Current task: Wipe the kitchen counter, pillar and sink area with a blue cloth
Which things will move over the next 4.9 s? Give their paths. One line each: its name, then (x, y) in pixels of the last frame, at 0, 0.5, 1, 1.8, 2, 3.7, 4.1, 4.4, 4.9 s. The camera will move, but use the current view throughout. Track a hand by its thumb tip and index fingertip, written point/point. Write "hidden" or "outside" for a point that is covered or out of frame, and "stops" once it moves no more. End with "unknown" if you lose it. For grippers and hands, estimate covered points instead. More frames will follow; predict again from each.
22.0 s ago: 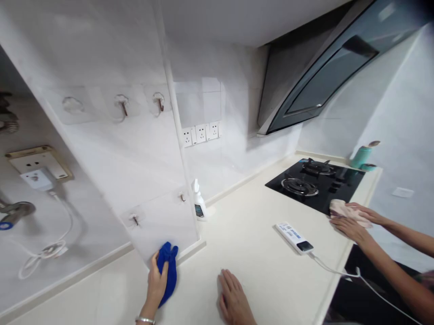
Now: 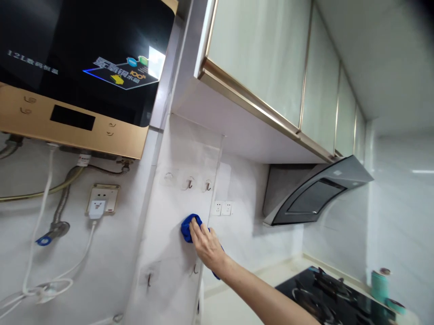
blue cloth: (191, 229) outside outside outside outside outside outside outside outside
right hand: (200, 237)/(189, 224) outside outside outside outside outside outside outside outside

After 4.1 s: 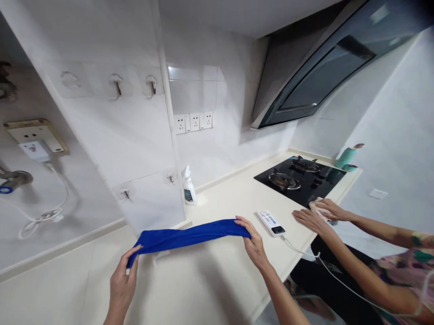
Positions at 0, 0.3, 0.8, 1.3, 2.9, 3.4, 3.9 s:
blue cloth: (189, 237) (191, 280) (185, 284) (176, 289) (200, 296) (197, 280) (198, 275)
right hand: (244, 238)/(235, 223) (252, 304)/(237, 283) (232, 288)/(231, 280) (226, 309)/(214, 281) outside (227, 261)/(225, 249) (231, 298)/(222, 293)

